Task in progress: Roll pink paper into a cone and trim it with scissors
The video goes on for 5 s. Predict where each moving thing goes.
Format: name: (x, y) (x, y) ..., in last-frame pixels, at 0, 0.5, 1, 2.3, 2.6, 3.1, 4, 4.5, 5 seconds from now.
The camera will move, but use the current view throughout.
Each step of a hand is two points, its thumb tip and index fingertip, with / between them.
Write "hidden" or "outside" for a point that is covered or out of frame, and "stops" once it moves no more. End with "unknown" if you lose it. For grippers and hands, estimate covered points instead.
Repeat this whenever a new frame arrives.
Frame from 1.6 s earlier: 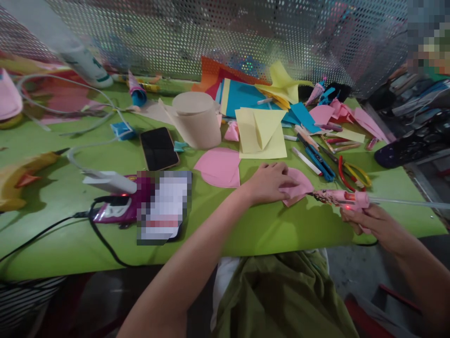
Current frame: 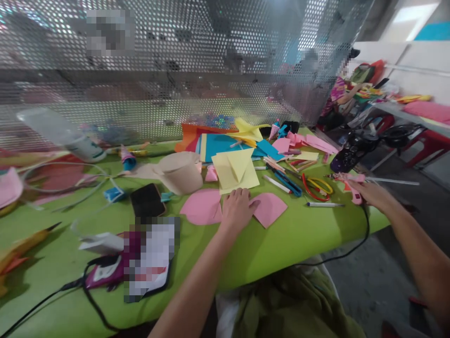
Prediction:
pink patterned paper: (269, 208) (269, 208) (269, 210) (258, 196) (255, 195) (261, 198) (258, 194) (260, 191) (261, 190)
left hand: (258, 200)/(250, 200) (257, 203)/(253, 202) (255, 203)/(254, 201) (245, 185)/(246, 189) (248, 186)/(255, 186) (255, 191)/(259, 185) (259, 192)/(261, 187) (261, 193)/(263, 184) (262, 194)/(262, 184)

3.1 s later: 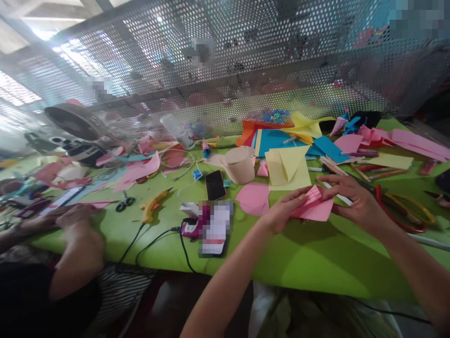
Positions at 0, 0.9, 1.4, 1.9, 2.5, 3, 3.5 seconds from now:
left hand: (309, 195)/(313, 189) (312, 197)/(315, 191) (316, 200)/(318, 189) (316, 201)/(317, 188) (315, 199)/(322, 192) (314, 201)/(319, 204) (314, 197)/(315, 201)
right hand: (323, 203)/(322, 199) (322, 206)/(324, 206) (322, 201)/(329, 203) (322, 201)/(328, 202) (325, 199)/(332, 201) (329, 195)/(337, 197) (328, 199)/(334, 200)

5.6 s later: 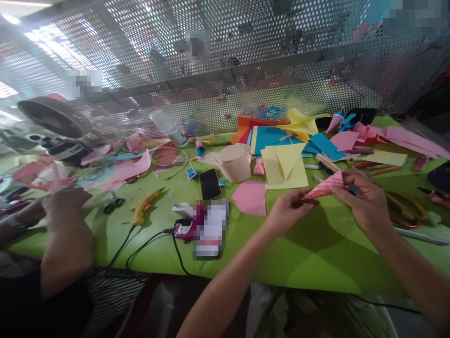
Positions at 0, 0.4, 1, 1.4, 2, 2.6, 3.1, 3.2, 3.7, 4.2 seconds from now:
pink patterned paper: (326, 187) (326, 186) (331, 185) (330, 183) (330, 183) (326, 185) (315, 190) (315, 191) (310, 196) (309, 197)
left hand: (318, 206)/(315, 193) (311, 195)/(308, 198) (314, 199)/(313, 197) (314, 199)/(314, 198) (304, 189)/(309, 193) (306, 192)/(306, 195) (310, 202)/(309, 207) (312, 204)/(310, 206) (319, 208)/(318, 198) (321, 209)/(318, 198)
right hand: (331, 188)/(338, 190) (330, 187)/(336, 187) (324, 188)/(330, 186) (325, 186)/(331, 186) unknown

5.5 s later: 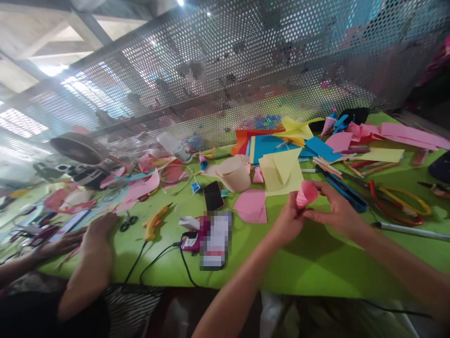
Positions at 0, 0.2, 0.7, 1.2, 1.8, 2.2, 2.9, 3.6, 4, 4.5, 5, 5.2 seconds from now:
pink patterned paper: (306, 195) (311, 196) (317, 193) (314, 194) (317, 194) (321, 192) (323, 189) (322, 190) (320, 189) (307, 199) stops
left hand: (310, 214)/(307, 198) (313, 216)/(310, 198) (313, 207)/(316, 208) (310, 205)/(310, 213) (307, 202)/(310, 207) (306, 203)/(304, 205) (301, 200)/(303, 199) (298, 195)/(301, 207) (301, 197)/(300, 207) (312, 214)/(313, 206) (311, 213)/(309, 206) (307, 211)/(307, 205)
right hand: (303, 210)/(306, 186) (305, 206)/(307, 189) (314, 199)/(313, 181) (313, 204)/(318, 195) (314, 199)/(317, 199) (314, 196)/(317, 198) (318, 192)/(320, 189) (319, 194)/(321, 192) (319, 194)/(323, 193) (308, 206)/(310, 206) (310, 206)/(317, 207) (311, 205)/(316, 208)

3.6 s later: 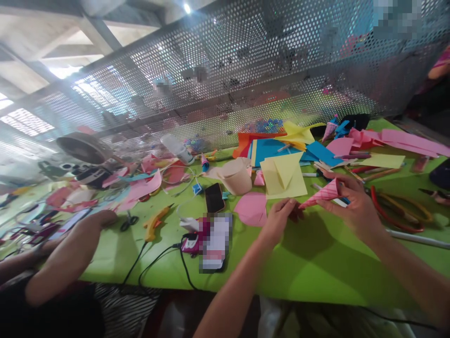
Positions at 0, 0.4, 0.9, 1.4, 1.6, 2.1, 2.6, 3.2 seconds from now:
pink patterned paper: (323, 194) (321, 193) (308, 203) (308, 202) (308, 202) (309, 202) (308, 200) (300, 194)
left hand: (299, 198)/(302, 211) (302, 201)/(301, 211) (313, 218)/(314, 210) (312, 217)/(310, 210) (308, 215)/(308, 209) (307, 214)/(303, 208) (309, 214)/(303, 208) (311, 206)/(308, 202)
right hand: (320, 198)/(322, 196) (320, 199)/(324, 198) (309, 210)/(311, 210) (311, 210)/(318, 211) (312, 209)/(317, 212) (311, 212)/(314, 211) (310, 211)/(312, 185) (315, 204)/(316, 183)

